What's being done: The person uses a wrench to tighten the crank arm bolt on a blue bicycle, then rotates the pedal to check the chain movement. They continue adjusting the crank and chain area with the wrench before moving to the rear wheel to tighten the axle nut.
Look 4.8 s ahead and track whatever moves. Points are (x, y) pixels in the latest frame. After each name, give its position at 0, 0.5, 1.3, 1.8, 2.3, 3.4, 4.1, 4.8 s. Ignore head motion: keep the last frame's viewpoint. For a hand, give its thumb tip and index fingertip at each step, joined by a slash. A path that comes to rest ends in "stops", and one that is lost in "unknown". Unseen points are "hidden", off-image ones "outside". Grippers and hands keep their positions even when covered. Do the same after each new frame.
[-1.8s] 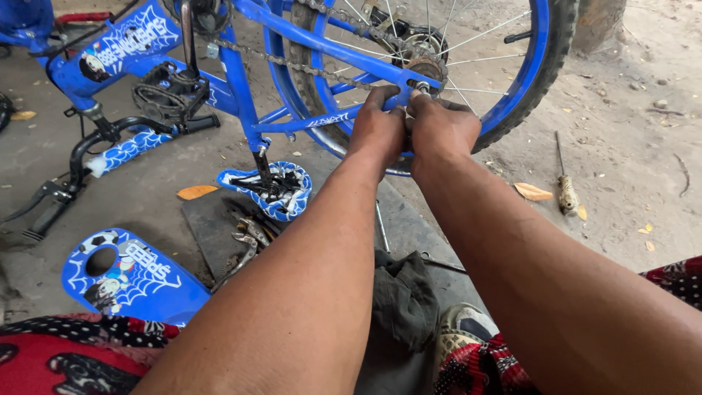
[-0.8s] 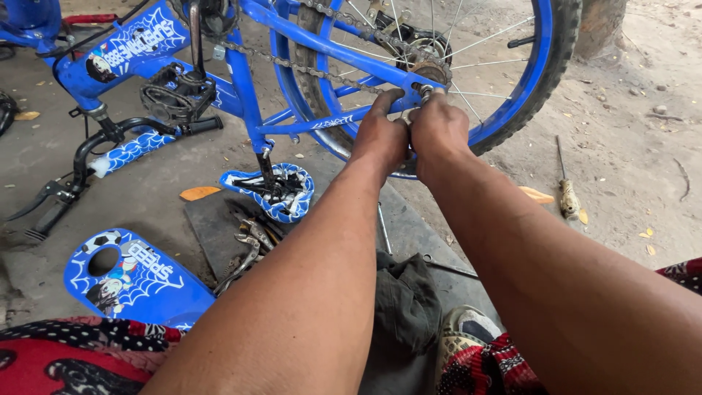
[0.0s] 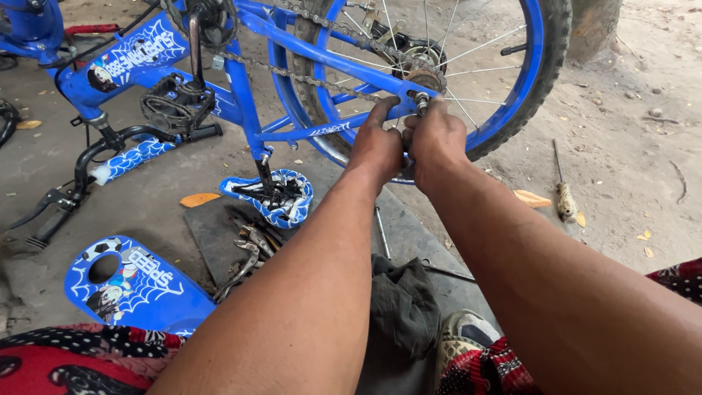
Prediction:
right hand: (433, 97)/(412, 121) (428, 96)/(416, 117) (433, 98)/(418, 117) (427, 92)/(411, 112) (435, 92)/(421, 113) (436, 91)/(418, 106) (438, 95)/(415, 111) (436, 95)/(417, 113)

